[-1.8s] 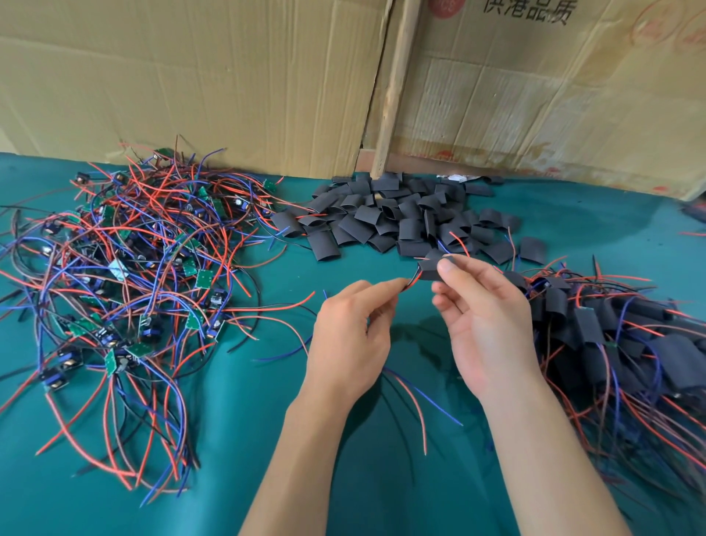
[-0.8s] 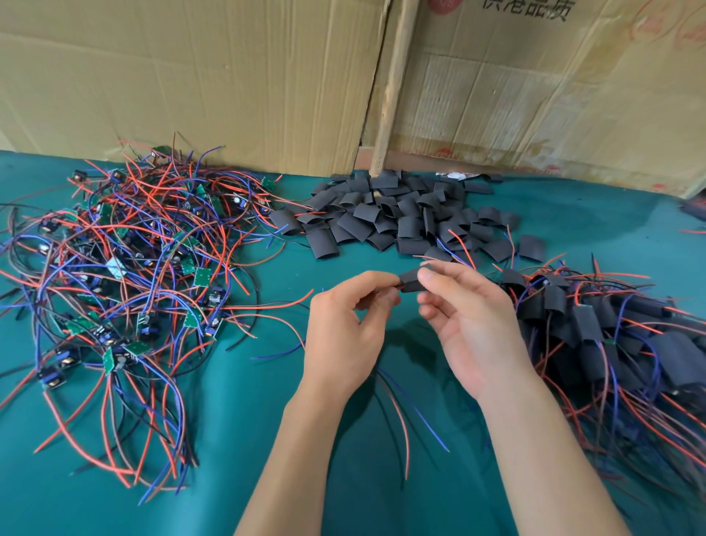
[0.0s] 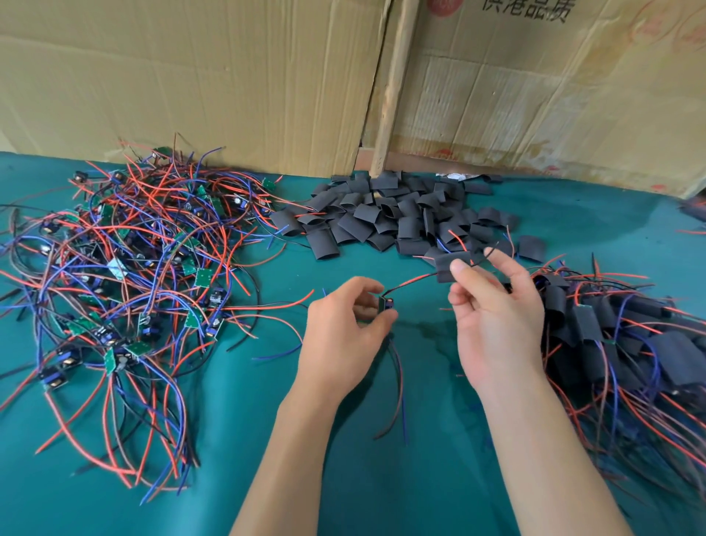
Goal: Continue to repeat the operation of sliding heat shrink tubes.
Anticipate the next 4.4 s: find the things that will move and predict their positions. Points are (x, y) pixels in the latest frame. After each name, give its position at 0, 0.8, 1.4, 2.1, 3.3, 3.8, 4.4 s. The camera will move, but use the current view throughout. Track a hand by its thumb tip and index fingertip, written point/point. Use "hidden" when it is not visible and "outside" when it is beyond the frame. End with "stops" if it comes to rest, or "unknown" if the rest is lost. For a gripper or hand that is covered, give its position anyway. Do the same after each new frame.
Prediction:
small circuit board with wires: (385, 303) (405, 287) stops
black heat shrink tube: (453, 266) (437, 265) (427, 269) (423, 278) (423, 269) stops
left hand: (391, 313)/(385, 294) (402, 298)/(399, 286) (405, 293)/(409, 281) (403, 299)/(407, 289) (392, 294)/(392, 288) (392, 294)/(392, 289) (396, 296)/(397, 293)
right hand: (453, 267)/(481, 249) (442, 265)/(456, 265) (434, 263)/(438, 254) (421, 270)/(431, 264) (423, 259)/(419, 280) (431, 257)/(410, 282) (422, 261)/(404, 270)

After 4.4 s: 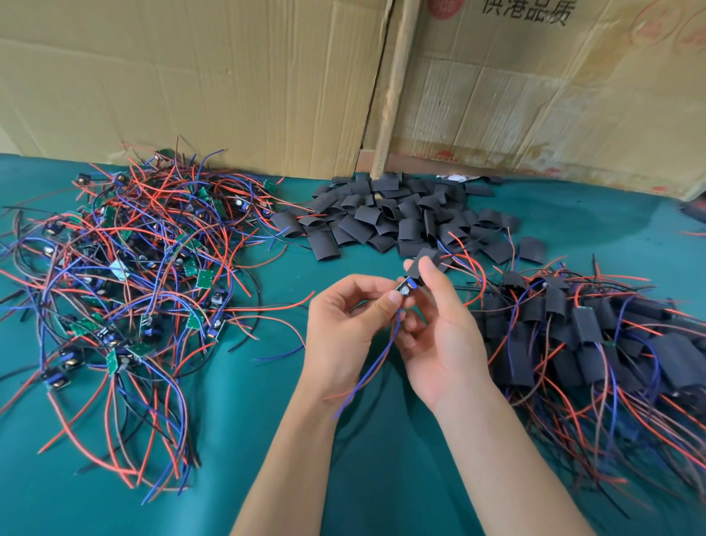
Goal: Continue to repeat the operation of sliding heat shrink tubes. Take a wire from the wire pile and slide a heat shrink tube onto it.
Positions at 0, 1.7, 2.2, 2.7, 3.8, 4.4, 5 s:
small circuit board with wires: hidden hidden hidden (264, 234) (354, 295) (350, 312) (364, 319)
black heat shrink tube: hidden hidden hidden hidden (410, 249) (382, 292) (385, 292)
left hand: (396, 297)/(396, 295) (363, 297)/(373, 294) unknown
right hand: (421, 263)/(404, 271) (382, 249)/(396, 253) (261, 316)/(266, 308) (322, 224)/(334, 229) (398, 254)/(421, 242) (356, 311)/(378, 266) (381, 309)/(390, 281)

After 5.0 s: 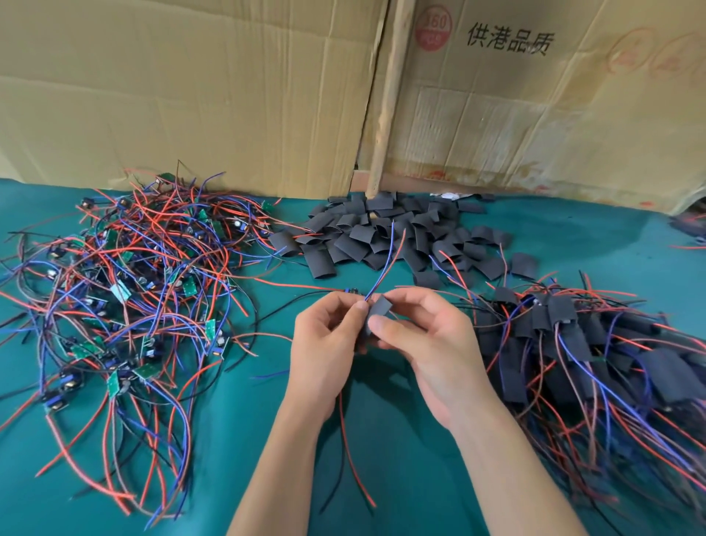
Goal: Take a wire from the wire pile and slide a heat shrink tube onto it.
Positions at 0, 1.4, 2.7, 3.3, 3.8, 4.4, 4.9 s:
small circuit board with wires: (359, 337) hidden (387, 324) (393, 327) (550, 319) (576, 318) (576, 318)
black heat shrink tube: (378, 311) (469, 279) (408, 312) (403, 317) (549, 317) (572, 312) (572, 312)
small circuit board with wires: (352, 292) (352, 292) (352, 292) (352, 292) (352, 292) (355, 302) (350, 330)
left hand: (364, 301)/(377, 313) (386, 326)/(397, 334) (377, 332)/(388, 318) (389, 326)/(393, 323) (362, 308)/(370, 308) (325, 315)/(330, 302) (343, 306)/(353, 307)
right hand: (374, 328)/(383, 300) (474, 278)/(487, 270) (416, 301)/(424, 290) (399, 305)/(408, 295) (528, 286)/(540, 285) (355, 306)/(353, 301) (400, 286)/(387, 272)

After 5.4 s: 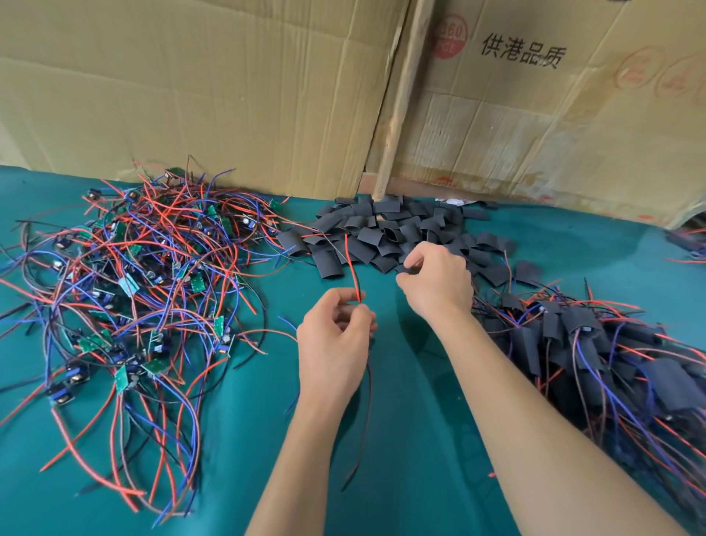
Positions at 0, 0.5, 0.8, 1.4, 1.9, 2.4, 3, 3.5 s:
small circuit board with wires: (362, 326) (360, 336) (363, 337) (369, 337) (366, 335) (367, 335) (368, 337) (388, 333)
black heat shrink tube: (408, 269) (381, 305) (381, 307) (387, 310) (460, 276) (463, 274) (420, 301) (422, 300)
left hand: (361, 310)/(367, 301) (353, 310)/(369, 303) (359, 311)/(382, 307) (370, 316)/(393, 310) (371, 322)/(394, 317) (380, 323)/(401, 321) (384, 325)/(404, 321) (404, 336)/(395, 313)
right hand: (405, 273)/(407, 264) (373, 327)/(380, 298) (387, 322)/(394, 290) (383, 333)/(393, 304) (465, 275)/(471, 281) (474, 270)/(475, 278) (417, 301)/(434, 285) (420, 304)/(427, 292)

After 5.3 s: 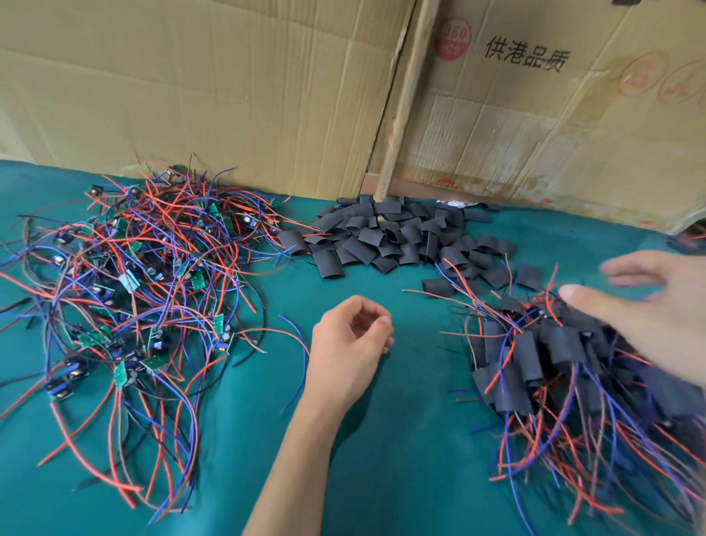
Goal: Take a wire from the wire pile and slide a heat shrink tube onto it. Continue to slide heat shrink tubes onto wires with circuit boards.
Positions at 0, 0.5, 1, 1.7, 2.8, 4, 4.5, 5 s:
small circuit board with wires: (225, 337) (225, 337) (317, 220) (366, 326) (385, 340) (364, 389) (366, 395) (360, 395)
black heat shrink tube: (438, 287) (438, 287) hidden hidden hidden (407, 314) (429, 310) (419, 296)
right hand: (570, 293)/(599, 295) (245, 333)/(248, 322) (326, 228)/(339, 235) (411, 316)/(401, 308) (377, 302)/(370, 312) (387, 327)/(397, 311) (423, 303)/(429, 298) (420, 300)/(421, 284)

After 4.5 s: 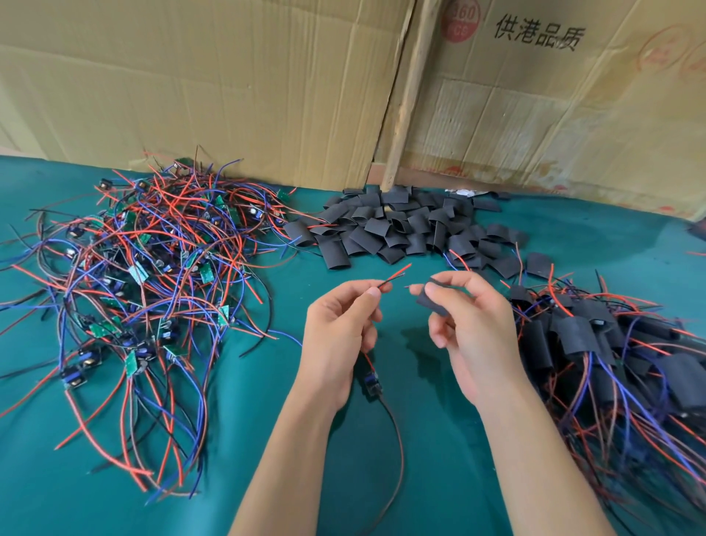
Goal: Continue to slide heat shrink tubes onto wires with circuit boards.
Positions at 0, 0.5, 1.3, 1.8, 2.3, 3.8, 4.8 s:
small circuit board with wires: (372, 385) (366, 384) (367, 389) (368, 392) (392, 365) (399, 314) (399, 313)
black heat shrink tube: (435, 298) (424, 285) (409, 306) (394, 307) (397, 306) (392, 300) (386, 293)
left hand: (372, 292)/(389, 292) (373, 288)/(389, 295) (379, 307)/(382, 312) (377, 298)/(398, 304) (384, 299)/(394, 305) (404, 316)/(399, 281) (384, 299)/(382, 271)
right hand: (429, 292)/(436, 287) (426, 289)/(427, 272) (409, 316)/(413, 285) (392, 323)/(397, 289) (435, 273)/(429, 264) (408, 272)/(413, 248) (408, 311)/(390, 295)

